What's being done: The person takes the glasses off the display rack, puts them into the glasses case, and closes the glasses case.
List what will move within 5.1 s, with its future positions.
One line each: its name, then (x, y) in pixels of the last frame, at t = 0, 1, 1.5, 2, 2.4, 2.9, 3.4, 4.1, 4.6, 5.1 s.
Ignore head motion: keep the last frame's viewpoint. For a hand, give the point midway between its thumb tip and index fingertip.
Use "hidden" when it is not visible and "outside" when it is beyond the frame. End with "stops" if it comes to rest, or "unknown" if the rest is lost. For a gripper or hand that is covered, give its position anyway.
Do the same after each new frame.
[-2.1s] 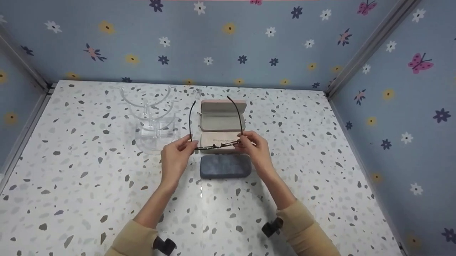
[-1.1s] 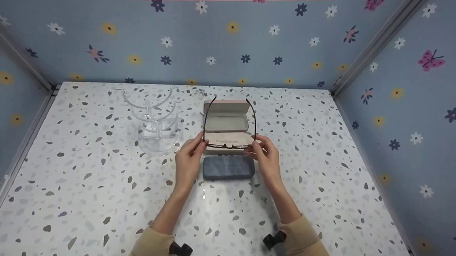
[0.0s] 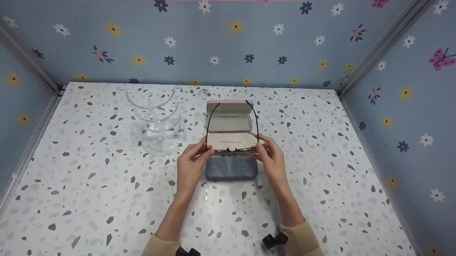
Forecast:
right hand: (251, 136) (249, 138) (248, 139) (249, 137) (249, 137) (249, 137) (249, 137) (248, 138) (245, 141) (244, 143)

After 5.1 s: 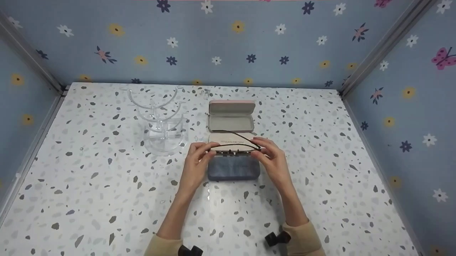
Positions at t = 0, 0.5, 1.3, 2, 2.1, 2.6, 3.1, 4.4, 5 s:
dark-framed glasses: (234, 151) (233, 152) (233, 152) (234, 149) (234, 148) (235, 138) (237, 127) (233, 122) (232, 123)
left hand: (212, 144) (212, 146) (210, 146) (211, 140) (212, 139) (211, 130) (215, 118) (211, 113) (211, 115)
right hand: (246, 143) (246, 145) (244, 147) (248, 141) (248, 141) (249, 131) (250, 121) (244, 115) (243, 117)

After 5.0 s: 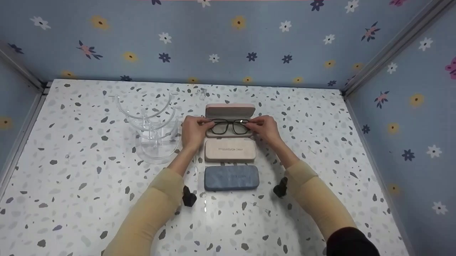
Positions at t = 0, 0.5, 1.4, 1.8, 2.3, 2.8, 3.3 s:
left hand: (208, 118) (206, 118) (201, 105) (199, 105) (206, 111) (204, 115) (204, 118)
right hand: (241, 121) (244, 119) (246, 106) (244, 108) (243, 112) (244, 115) (241, 119)

